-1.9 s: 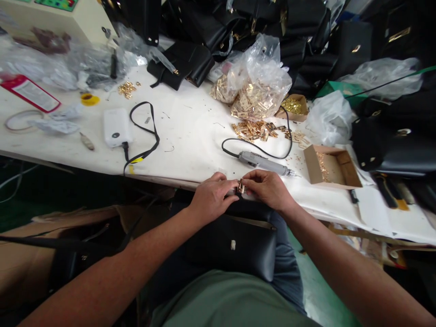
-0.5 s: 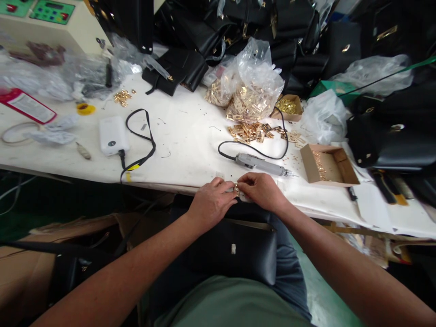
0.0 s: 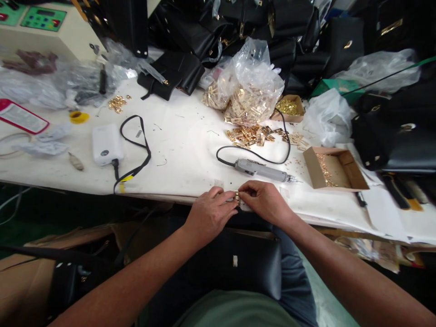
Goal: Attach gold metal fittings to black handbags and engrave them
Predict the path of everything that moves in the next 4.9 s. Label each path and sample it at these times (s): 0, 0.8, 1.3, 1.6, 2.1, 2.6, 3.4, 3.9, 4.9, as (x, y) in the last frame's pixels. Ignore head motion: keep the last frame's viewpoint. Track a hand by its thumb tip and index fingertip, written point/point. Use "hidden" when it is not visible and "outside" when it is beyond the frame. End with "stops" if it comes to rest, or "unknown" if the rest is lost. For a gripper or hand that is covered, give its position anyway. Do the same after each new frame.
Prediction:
grey corded electric screwdriver: (262, 170) (262, 170) (262, 170) (262, 170) (262, 170) (262, 170) (262, 170) (262, 170) (283, 141)
right hand: (242, 193)/(238, 195) (241, 200)/(237, 194) (243, 203)/(237, 195) (242, 203)/(237, 198) (242, 203)/(237, 200) (242, 203)/(238, 202) (241, 204)/(237, 199) (242, 202)/(237, 198) (288, 154)/(285, 151)

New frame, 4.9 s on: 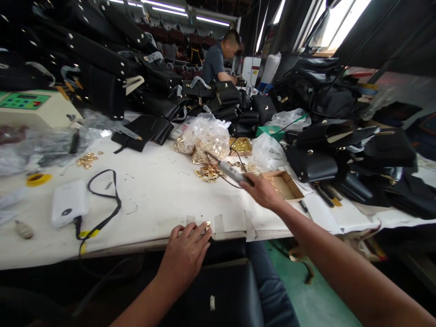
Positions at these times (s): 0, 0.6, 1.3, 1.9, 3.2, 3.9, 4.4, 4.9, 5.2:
grey corded electric screwdriver: (236, 174) (269, 164) (256, 167) (232, 193) (229, 196) (230, 195) (228, 196) (231, 195) (234, 193)
left hand: (205, 242)/(213, 233) (209, 242)/(214, 232) (211, 242)/(214, 232) (215, 244)/(214, 235) (213, 241)/(214, 233) (211, 240)/(214, 233) (210, 240)/(214, 232) (212, 241)/(214, 233) (216, 244)/(213, 233)
right hand: (240, 184)/(239, 182) (255, 163)/(257, 169) (247, 164)/(246, 174) (230, 180)/(227, 189) (226, 184)/(224, 194) (227, 184)/(224, 194) (225, 186)/(224, 195) (228, 184)/(225, 193) (233, 179)/(229, 188)

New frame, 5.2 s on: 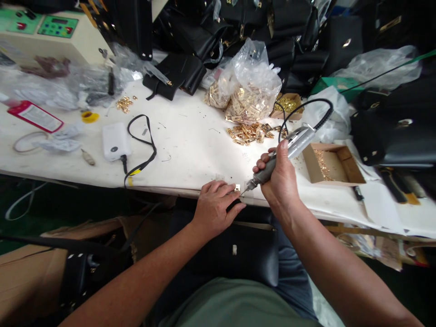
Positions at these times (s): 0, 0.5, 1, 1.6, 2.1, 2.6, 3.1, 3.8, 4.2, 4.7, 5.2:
grey corded electric screwdriver: (281, 157) (276, 160) (253, 159) (254, 170) stops
left hand: (244, 205)/(241, 194) (240, 200)/(242, 194) (240, 201)/(242, 195) (237, 200)/(243, 194) (235, 200)/(241, 195) (236, 200)/(239, 196) (236, 200)/(239, 197) (235, 201)/(240, 197) (239, 204)/(240, 197) unknown
right hand: (286, 139)/(272, 151) (280, 143)/(266, 155) (251, 167)/(255, 157) (242, 200)/(236, 200) (241, 200)/(236, 201) (241, 200)/(237, 201) (241, 200)/(237, 203) (241, 201)/(236, 203) (239, 204)/(242, 207) outside (219, 202)/(213, 203)

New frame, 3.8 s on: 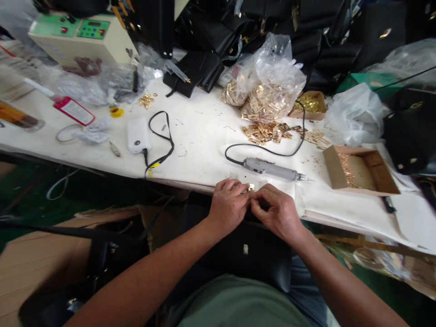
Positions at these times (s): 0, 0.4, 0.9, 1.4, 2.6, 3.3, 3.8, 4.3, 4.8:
grey corded electric screwdriver: (271, 169) (271, 169) (271, 169) (271, 169) (378, 126) (363, 130) (390, 126) (306, 159) (297, 164)
right hand: (255, 200)/(251, 202) (254, 203)/(258, 207) (59, 225)/(30, 221) (236, 199)/(230, 200) (375, 115)/(364, 119) (343, 123)/(336, 140) (377, 108)/(362, 129) (304, 141)/(297, 157) (291, 149)/(287, 163)

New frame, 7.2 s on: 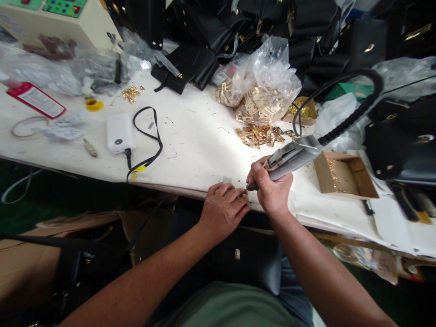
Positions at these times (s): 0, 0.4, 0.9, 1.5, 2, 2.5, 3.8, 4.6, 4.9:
grey corded electric screwdriver: (284, 163) (277, 160) (268, 156) (378, 139) (351, 136) (349, 141) (301, 157) (304, 161) (307, 160)
left hand: (248, 207)/(249, 200) (249, 208)/(249, 200) (248, 207)/(249, 200) (246, 204)/(250, 198) (246, 202)/(251, 197) (248, 202)/(251, 198) (247, 194)/(248, 192) stops
right hand: (253, 162)/(254, 175) (248, 167)/(250, 180) (245, 164)/(248, 179) (361, 128)/(343, 145) (335, 126)/(323, 141) (363, 122)/(332, 137) (311, 140)/(289, 154) (311, 145)/(288, 159) (316, 144)/(291, 158)

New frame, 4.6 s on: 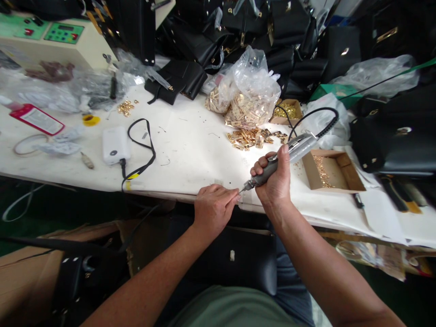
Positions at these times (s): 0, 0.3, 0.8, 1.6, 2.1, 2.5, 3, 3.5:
grey corded electric screwdriver: (283, 160) (285, 159) (264, 145) (256, 169) stops
right hand: (287, 145)/(270, 159) (290, 144)/(273, 158) (255, 153)/(258, 155) (243, 191)/(241, 192) (240, 195)/(239, 199) (240, 197)/(240, 201) stops

